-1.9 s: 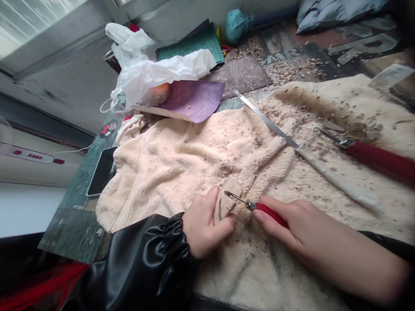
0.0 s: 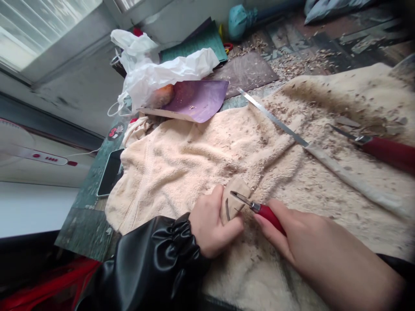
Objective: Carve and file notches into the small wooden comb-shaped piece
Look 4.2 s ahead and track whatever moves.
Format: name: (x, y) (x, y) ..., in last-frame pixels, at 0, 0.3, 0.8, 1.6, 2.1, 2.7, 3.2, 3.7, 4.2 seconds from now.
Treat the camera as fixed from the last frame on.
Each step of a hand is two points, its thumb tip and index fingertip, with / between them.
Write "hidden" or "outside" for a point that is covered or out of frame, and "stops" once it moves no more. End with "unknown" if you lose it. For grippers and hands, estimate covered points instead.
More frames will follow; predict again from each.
small notched wooden piece: (235, 200) (230, 198) (239, 211) (241, 208) (238, 204) (241, 205) (232, 199) (231, 196) (233, 198)
red-handled carving knife: (267, 214) (279, 216) (284, 220) (276, 220) (269, 215) (273, 217) (277, 218) (275, 216) (274, 213)
left hand: (241, 216)/(227, 208) (239, 213)/(224, 209) (242, 230)/(228, 216) (243, 224)/(227, 213) (240, 220)/(226, 211) (242, 219)/(227, 210) (238, 215)/(223, 207) (243, 212)/(221, 205) (246, 212)/(224, 207)
right hand: (258, 221)/(272, 230) (265, 219)/(277, 234) (266, 225)/(284, 245) (260, 221)/(273, 238) (257, 217)/(270, 229) (259, 217)/(270, 230) (269, 229)/(267, 213) unknown

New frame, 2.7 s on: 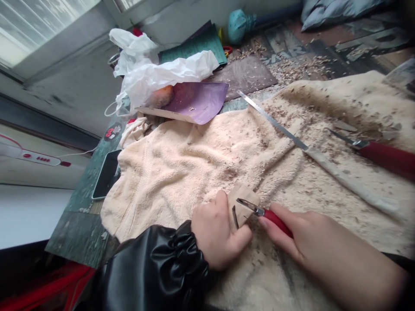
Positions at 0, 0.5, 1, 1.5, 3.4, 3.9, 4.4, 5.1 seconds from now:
small notched wooden piece: (242, 208) (234, 202) (232, 199) (234, 202) (213, 178) (218, 180) stops
red-handled carving knife: (275, 220) (278, 222) (278, 220) (277, 217) hidden (277, 206) (267, 192) (263, 193)
left hand: (243, 223)/(228, 213) (240, 219)/(224, 211) (244, 216)/(222, 209) (248, 216)/(225, 211) (225, 193)/(206, 176) (217, 189)/(208, 162) (216, 190)/(206, 162) (219, 192)/(205, 163)
right hand: (261, 221)/(271, 234) (272, 233)/(268, 217) unknown

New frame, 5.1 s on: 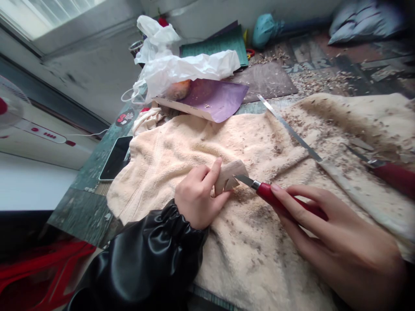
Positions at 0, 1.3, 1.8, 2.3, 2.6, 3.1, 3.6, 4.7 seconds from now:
small notched wooden piece: (229, 177) (236, 186) (230, 178) (231, 180) (237, 182) (233, 178) (236, 150) (237, 144)
red-handled carving knife: (276, 196) (289, 212) (296, 208) (306, 189) (312, 178) (305, 153) (314, 139) (347, 147)
left hand: (229, 190)/(220, 159) (243, 201)/(233, 170) (240, 192)/(227, 168) (238, 195)/(228, 166) (239, 198)/(231, 165) (238, 164)/(247, 173) (236, 126)/(249, 126) (230, 144)/(219, 130)
right hand: (286, 213)/(271, 185) (284, 221)/(275, 194) (286, 221)/(282, 197) unknown

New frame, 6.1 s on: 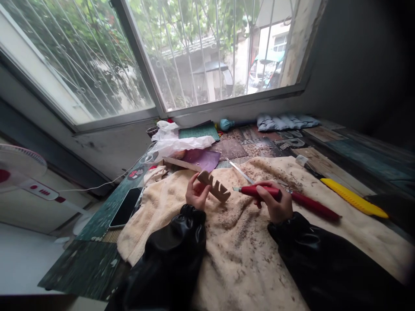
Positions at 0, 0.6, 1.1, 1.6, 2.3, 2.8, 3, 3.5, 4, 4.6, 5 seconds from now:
small notched wooden piece: (215, 186) (216, 188) (216, 188) (220, 192) (216, 190) (215, 188) (214, 189) (214, 190) (217, 190) (223, 193) (225, 191)
red-handled carving knife: (256, 191) (249, 193) (246, 195) (247, 203) (244, 203) (244, 202) (242, 202) (249, 192) (246, 192) (245, 195) (251, 193)
left hand: (212, 186)/(199, 174) (211, 185)/(208, 177) (213, 187)/(209, 177) (221, 195)/(215, 185) (216, 191)/(212, 182) (214, 188)/(209, 182) (213, 187)/(208, 181) (212, 186)/(206, 180) (214, 188)/(208, 182) (220, 194)/(218, 188) (221, 193)/(219, 187)
right hand: (257, 186)/(257, 186) (250, 189)/(248, 188) (247, 196)/(241, 192) (244, 206)/(237, 201) (239, 205)/(234, 200) (238, 202)/(240, 194) (240, 198)/(238, 199) (246, 199)/(245, 185) (247, 196)/(246, 187) (239, 210)/(235, 190) (245, 198)/(245, 183)

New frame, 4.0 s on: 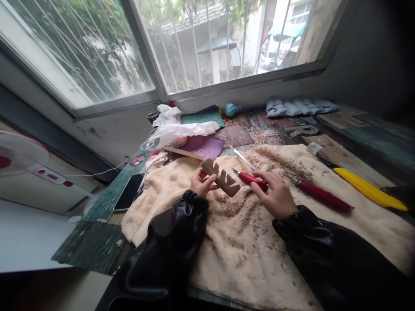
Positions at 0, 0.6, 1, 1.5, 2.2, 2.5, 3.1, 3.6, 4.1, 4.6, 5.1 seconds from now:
small notched wooden piece: (220, 177) (226, 180) (229, 179) (238, 186) (238, 194) (240, 191) (239, 187) (235, 183) (217, 177) (220, 174) (219, 175)
red-handled carving knife: (250, 181) (250, 183) (256, 181) (247, 179) (245, 179) (243, 178) (245, 189) (250, 190) (247, 187) stops
long metal saw blade with wrapped handle: (254, 168) (254, 168) (254, 168) (254, 168) (254, 168) (254, 168) (254, 168) (254, 168) (254, 168) (272, 169) (315, 158)
left hand: (217, 175)/(211, 169) (224, 181)/(221, 175) (224, 181)/(222, 174) (236, 196)/(236, 189) (240, 198)/(241, 193) (242, 201)/(239, 181) (239, 206)/(234, 190) (232, 197)/(228, 183) (220, 182)/(222, 179) (219, 181)/(219, 178) (219, 182)/(217, 179)
right hand: (252, 184)/(251, 175) (242, 198)/(239, 177) (249, 186)/(250, 171) (252, 182)/(253, 173) (246, 190)/(245, 190) (253, 186)/(249, 179) (245, 193)/(242, 199) (251, 185)/(250, 186) (276, 181)/(288, 179) (275, 176)/(274, 183) (308, 162)/(307, 171)

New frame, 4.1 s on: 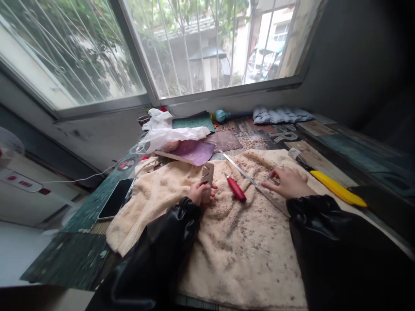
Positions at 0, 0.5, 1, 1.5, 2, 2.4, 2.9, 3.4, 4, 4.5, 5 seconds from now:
small notched wooden piece: (207, 181) (210, 178) (210, 179) (215, 184) (215, 188) (222, 191) (223, 192) (225, 194) (227, 197) stops
long metal saw blade with wrapped handle: (257, 186) (256, 174) (293, 164) (233, 185) (232, 192) (237, 195) (237, 197) (236, 197) (235, 197) (238, 196) (235, 194)
left hand: (210, 186)/(212, 183) (209, 185)/(209, 182) (209, 186)/(207, 184) (216, 187)/(213, 184) (218, 188)/(217, 188) (221, 193)/(219, 196) (222, 194)/(220, 198) (224, 195)/(221, 200) (227, 198)/(224, 202) (230, 199)/(227, 203) (227, 197)/(224, 201)
right hand: (262, 184)/(273, 182) (260, 179)/(260, 186) (288, 166)/(288, 174) (241, 194)/(237, 195) (241, 207)/(237, 209) (250, 216)/(246, 216) (250, 217)/(247, 217) (245, 210)/(245, 214) (242, 207)/(242, 210) (245, 211)/(247, 218) (240, 204)/(241, 208)

